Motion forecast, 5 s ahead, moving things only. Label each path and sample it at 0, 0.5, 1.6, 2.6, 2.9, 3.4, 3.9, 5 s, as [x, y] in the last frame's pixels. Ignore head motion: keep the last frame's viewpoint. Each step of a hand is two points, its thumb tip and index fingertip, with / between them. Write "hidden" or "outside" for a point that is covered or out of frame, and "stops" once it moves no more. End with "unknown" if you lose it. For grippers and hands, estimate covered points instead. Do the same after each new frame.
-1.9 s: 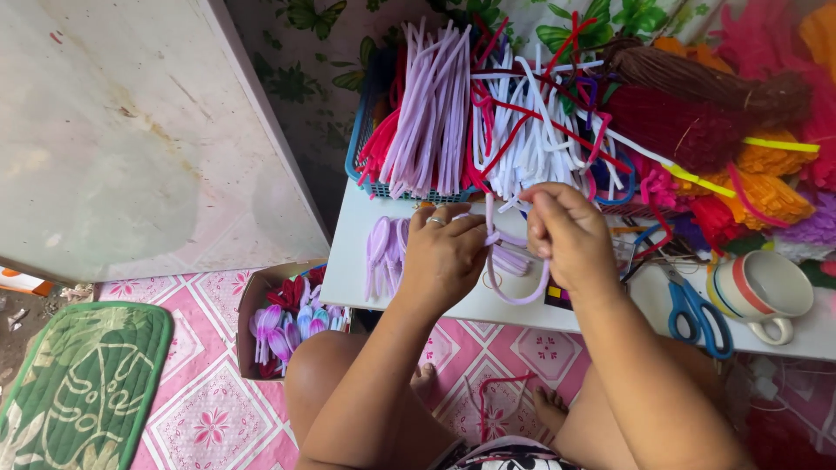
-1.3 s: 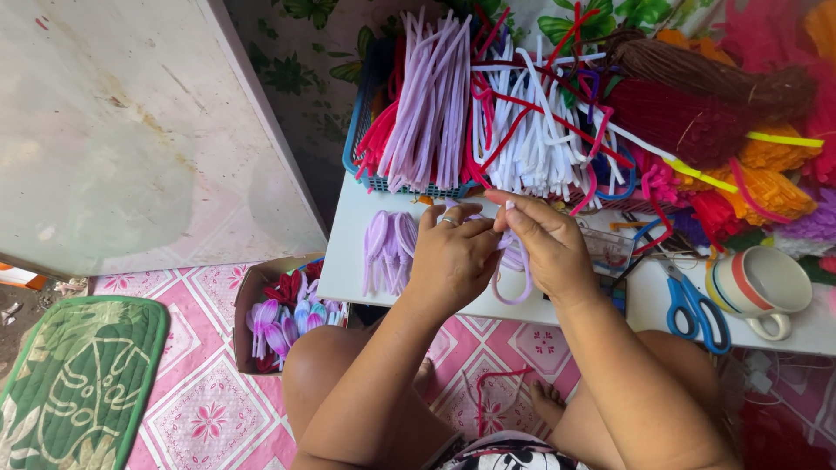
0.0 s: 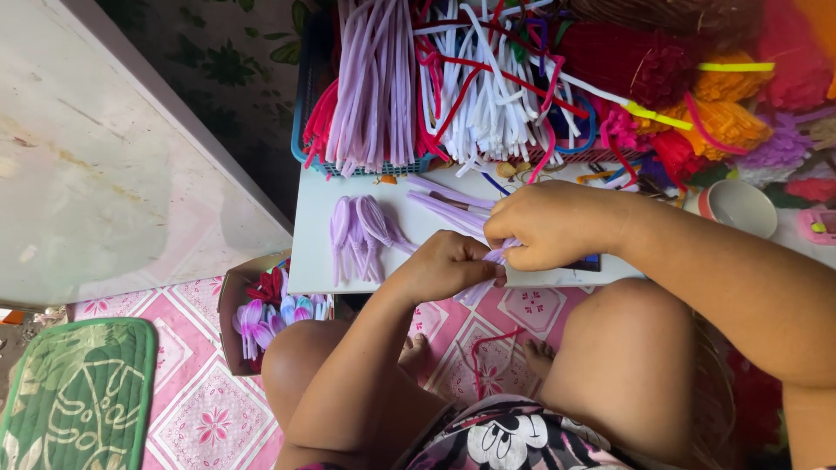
lilac pipe cleaner petal: [494, 260] [491, 257] [494, 250] [503, 230] [494, 231] [481, 216] [480, 220] [492, 218]
left hand: [498, 270]/[476, 287] [496, 260]/[499, 262] [499, 248]/[502, 251] [504, 240]/[497, 235] [487, 231]/[484, 237] [477, 210]/[471, 212] [453, 224]/[453, 221] [476, 226]/[471, 233]
right hand: [508, 254]/[507, 248] [509, 255]/[513, 251] [505, 244]/[501, 241] [514, 226]/[528, 224] [513, 218]/[517, 220] [491, 215]/[491, 214] [499, 210]/[497, 215] [471, 259]/[454, 256]

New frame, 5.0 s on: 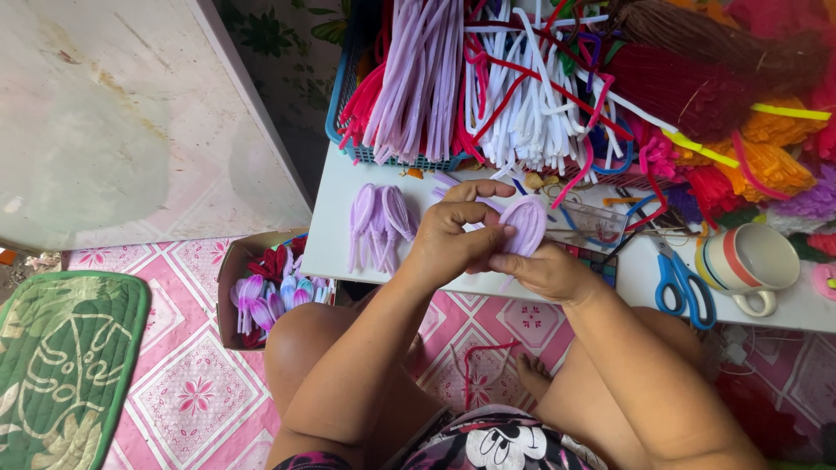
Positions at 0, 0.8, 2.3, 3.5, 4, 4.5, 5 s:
lilac pipe cleaner petal: [521, 225] [510, 243] [504, 285] [492, 287] [501, 261] [529, 255] [523, 237]
left hand: [507, 230]/[500, 236] [524, 244]/[541, 232] [529, 291]/[538, 298] [522, 277]/[523, 284] [517, 249]/[523, 262] [526, 267]/[523, 270] [520, 254]/[512, 261]
right hand: [492, 262]/[476, 258] [490, 289]/[483, 311] [538, 263]/[515, 250] [526, 267]/[535, 270] [544, 228]/[545, 226] [537, 241]/[540, 243] [527, 233]/[539, 226]

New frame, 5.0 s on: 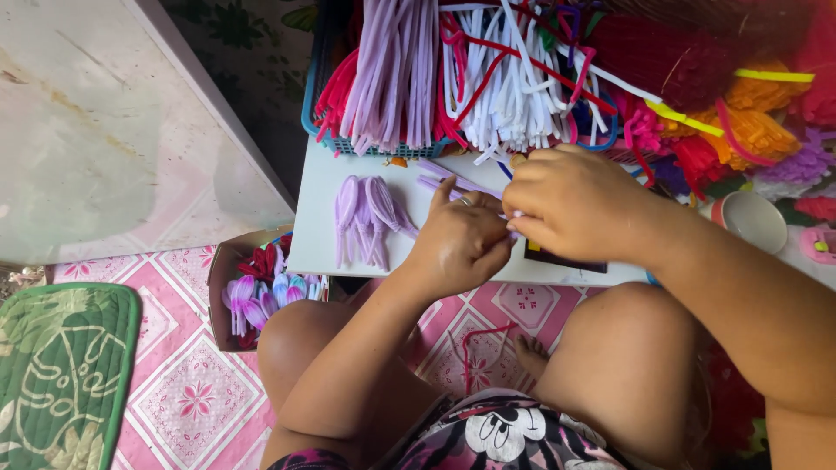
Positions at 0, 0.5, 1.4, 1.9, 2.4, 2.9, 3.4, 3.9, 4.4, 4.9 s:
lilac pipe cleaner petal: [511, 222] [499, 201] [506, 245] [504, 250] [505, 211] [480, 205] [493, 232] [494, 245] [388, 194] hidden
left hand: [508, 240]/[500, 248] [493, 208]/[488, 230] [513, 250]/[514, 258] [509, 242]/[519, 255] [506, 215]/[507, 200] [495, 211]/[492, 217] [508, 234]/[505, 239] [506, 245]/[506, 246] [383, 196]/[388, 186] [359, 160]/[354, 154]
right hand: [514, 218]/[525, 210] [514, 200]/[523, 209] [519, 230]/[514, 231] [524, 231]/[542, 229] [517, 219]/[523, 230] [502, 188]/[506, 186] [515, 196]/[500, 196] [518, 217]/[503, 209] [515, 199]/[498, 188] [513, 195]/[499, 190]

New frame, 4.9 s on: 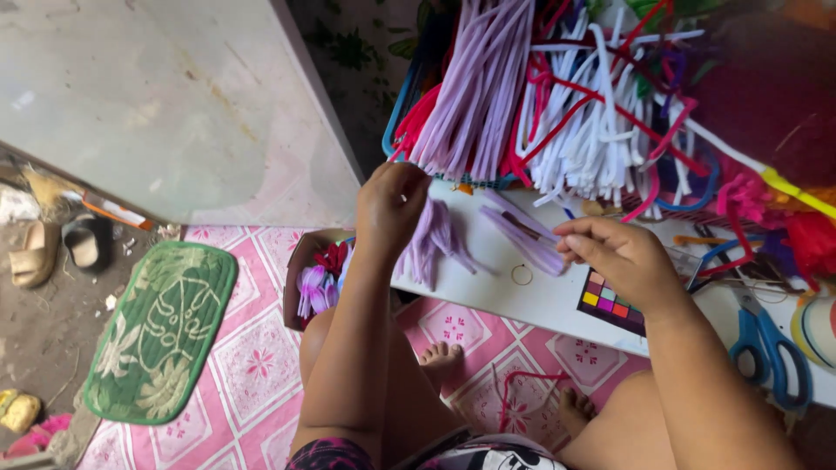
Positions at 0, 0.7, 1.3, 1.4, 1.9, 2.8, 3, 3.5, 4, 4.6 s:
folded lilac pipe cleaner: hidden [475, 75] [505, 235] [525, 211] [574, 125] [504, 164] [494, 165] [481, 220] [485, 211] [475, 219]
left hand: [426, 183]/[423, 176] [479, 137]/[475, 135] [450, 258]/[460, 244] [429, 236]/[441, 222] [422, 195]/[431, 184] [556, 225]/[549, 221] [548, 224]/[543, 222] [451, 207]/[457, 197] [454, 193]/[463, 183] [459, 198]/[460, 192]
right hand: [574, 240]/[561, 233] [580, 226]/[568, 218] [581, 225]/[561, 221] [637, 203]/[613, 195] [695, 173]/[695, 173] [557, 239]/[556, 241] [561, 237]/[555, 258] [552, 256]/[551, 280] [554, 242]/[549, 258] [537, 239]/[542, 242]

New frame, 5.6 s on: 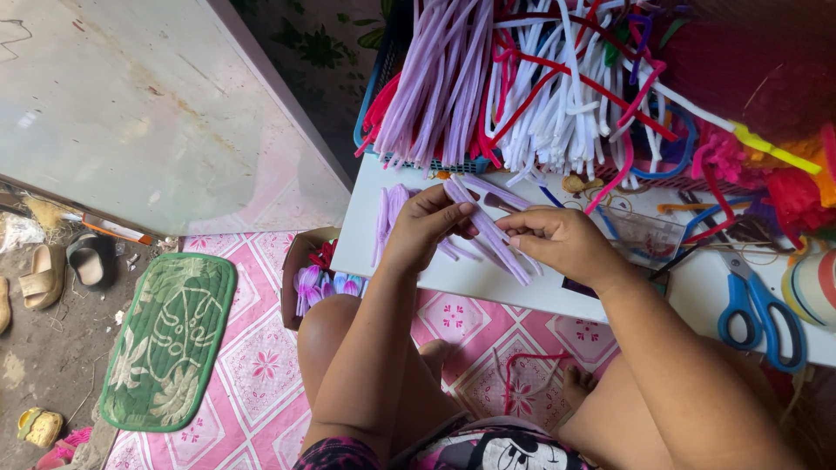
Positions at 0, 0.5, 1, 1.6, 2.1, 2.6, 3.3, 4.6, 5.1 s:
folded lilac pipe cleaner: [486, 227] [487, 230] [496, 231] [497, 234] [523, 248] [521, 229] [519, 207] [401, 174] [408, 169]
left hand: [474, 204]/[474, 203] [478, 203]/[475, 199] [483, 209]/[479, 208] [494, 217]/[498, 195] [512, 243]/[505, 245] [511, 217]/[511, 217] [523, 192]/[518, 195] [422, 167]/[429, 159] [424, 164]/[433, 164]
right hand: [516, 240]/[499, 225] [511, 240]/[495, 228] [500, 242]/[493, 248] [510, 249]/[511, 265] [525, 257]/[524, 268] [533, 230]/[530, 233] [501, 225]/[502, 239] [474, 137]/[472, 138] [486, 134]/[470, 137]

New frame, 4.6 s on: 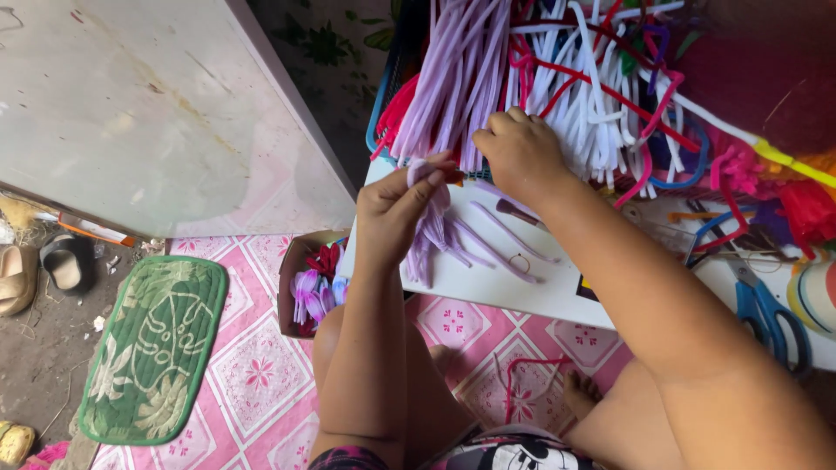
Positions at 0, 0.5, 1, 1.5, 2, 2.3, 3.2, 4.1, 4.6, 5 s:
folded lilac pipe cleaner: [427, 180] [434, 175] [462, 180] [462, 181] [468, 186] [494, 201] [515, 210] [524, 226] [555, 260] [557, 275]
long lilac pipe cleaner: [499, 78] [502, 92] [550, 295] [551, 312] [539, 294] [537, 255] [531, 276] [528, 285] [596, 186] [637, 180]
left hand: [449, 173]/[456, 165] [451, 170]/[459, 170] [483, 184]/[486, 188] [473, 185]/[484, 179] [470, 189]/[481, 190] [494, 201]/[502, 192] [508, 217]/[512, 203] [523, 230]/[521, 225] [560, 266]/[525, 278] [563, 289]/[528, 299]
right hand: [489, 143]/[486, 144] [511, 141]/[495, 144] [507, 224]/[502, 219] [505, 210]/[501, 215] [496, 217]/[502, 197] [503, 220]/[503, 214] [544, 182]/[529, 168] [527, 193]/[510, 185] [652, 103]/[623, 100] [561, 291]/[545, 248]

